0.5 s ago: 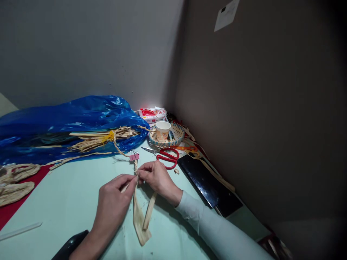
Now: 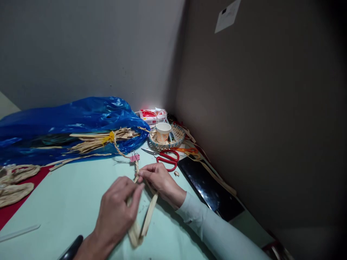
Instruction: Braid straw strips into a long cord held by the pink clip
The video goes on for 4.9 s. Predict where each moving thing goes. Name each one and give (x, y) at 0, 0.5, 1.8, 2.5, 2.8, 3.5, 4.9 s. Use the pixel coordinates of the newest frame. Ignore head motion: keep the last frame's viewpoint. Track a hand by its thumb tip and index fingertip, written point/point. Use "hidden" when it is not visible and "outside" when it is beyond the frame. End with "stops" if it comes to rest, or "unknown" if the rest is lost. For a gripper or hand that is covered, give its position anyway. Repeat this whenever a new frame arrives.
left hand: (142, 184)/(141, 191) (144, 176)/(142, 179) (138, 177)/(136, 184) (138, 174)/(136, 186) (137, 175)/(137, 185) (134, 178)/(130, 192) (139, 178)/(135, 188)
right hand: (139, 175)/(138, 182) (141, 175)/(140, 186) (134, 196)/(131, 190) (140, 178)/(137, 188) (141, 177)/(138, 187) (137, 179)/(136, 183) (145, 182)/(144, 186)

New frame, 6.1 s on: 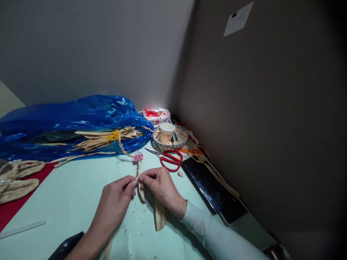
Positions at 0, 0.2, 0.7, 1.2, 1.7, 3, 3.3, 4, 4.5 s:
long flat straw strip: (223, 181) (223, 181) (223, 181) (223, 181) (223, 181) (223, 181) (203, 156) (148, 230) (133, 232)
left hand: (138, 179)/(136, 192) (136, 183)/(137, 191) (141, 193)/(145, 196) (143, 180)/(139, 180) (139, 184)/(140, 186) (138, 182)/(133, 183) unknown
right hand: (140, 177)/(138, 187) (141, 179)/(139, 190) (138, 181)/(139, 188) (140, 181)/(138, 188) (141, 182)/(138, 191) (151, 175)/(150, 178) (207, 159)/(205, 163) (145, 199)/(149, 206) (145, 197)/(145, 207)

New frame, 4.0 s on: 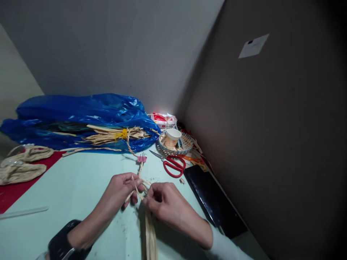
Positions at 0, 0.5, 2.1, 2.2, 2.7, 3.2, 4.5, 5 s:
long flat straw strip: (150, 231) (134, 231) (117, 237) (115, 239) (118, 237) (111, 233) hidden hidden
right hand: (148, 200)/(151, 208) (147, 199)/(146, 209) (139, 184)/(141, 188) (141, 182)/(142, 186) (144, 180)/(142, 180) (149, 182)/(148, 188) (141, 200)/(137, 201) (142, 184)/(140, 190)

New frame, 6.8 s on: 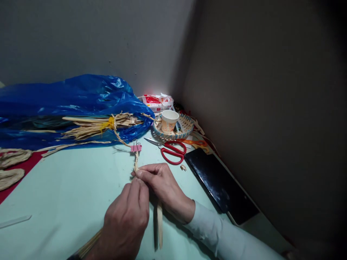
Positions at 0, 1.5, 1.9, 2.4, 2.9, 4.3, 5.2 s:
braided straw cord with loose ends: (136, 168) (137, 173) (138, 172) (138, 170) (136, 173) (134, 173) (137, 175)
left hand: (137, 191)/(145, 185) (143, 175)/(135, 184) (143, 176)/(139, 183) (141, 176)/(138, 179) (139, 175)/(136, 178) (136, 195)/(143, 191) (141, 182)/(144, 185)
right hand: (136, 172)/(137, 184) (145, 177)/(144, 188) (143, 179)/(146, 189) (140, 191)/(135, 188) (139, 176)/(142, 178) (138, 180)/(137, 194) (143, 181)/(139, 195)

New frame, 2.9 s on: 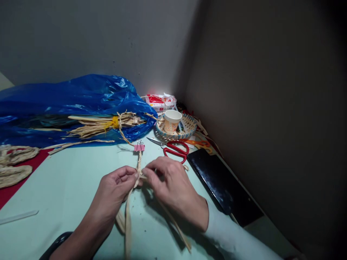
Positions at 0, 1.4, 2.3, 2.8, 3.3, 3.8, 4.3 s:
left hand: (142, 175)/(139, 177) (138, 194)/(146, 190) (144, 181)/(146, 185) (143, 179)/(144, 186) (143, 183)/(142, 189) (143, 181)/(142, 185) (134, 184)/(134, 200)
right hand: (141, 175)/(144, 178) (141, 179)/(140, 193) (145, 180)/(141, 194) (152, 182)/(151, 190) (143, 203)/(136, 196) (143, 173)/(142, 181) (140, 182)/(137, 193)

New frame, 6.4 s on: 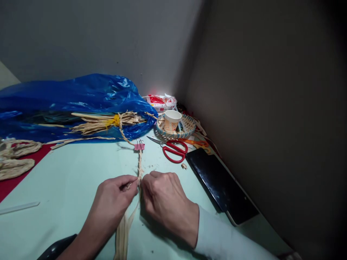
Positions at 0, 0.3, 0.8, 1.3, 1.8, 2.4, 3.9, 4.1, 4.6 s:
left hand: (141, 182)/(142, 186) (143, 183)/(145, 185) (142, 181)/(146, 181) (141, 183)/(145, 178) (142, 184)/(142, 182) (137, 184)/(135, 196) (147, 185)/(141, 196) (146, 181)/(140, 192) (146, 183)/(132, 196)
right hand: (147, 185)/(146, 194) (142, 194)/(139, 195) (138, 198)/(135, 189) (140, 176)/(139, 177) (138, 180)/(139, 190) (143, 181)/(144, 191) (143, 184)/(143, 189) (144, 185)/(143, 190) (153, 186)/(152, 195)

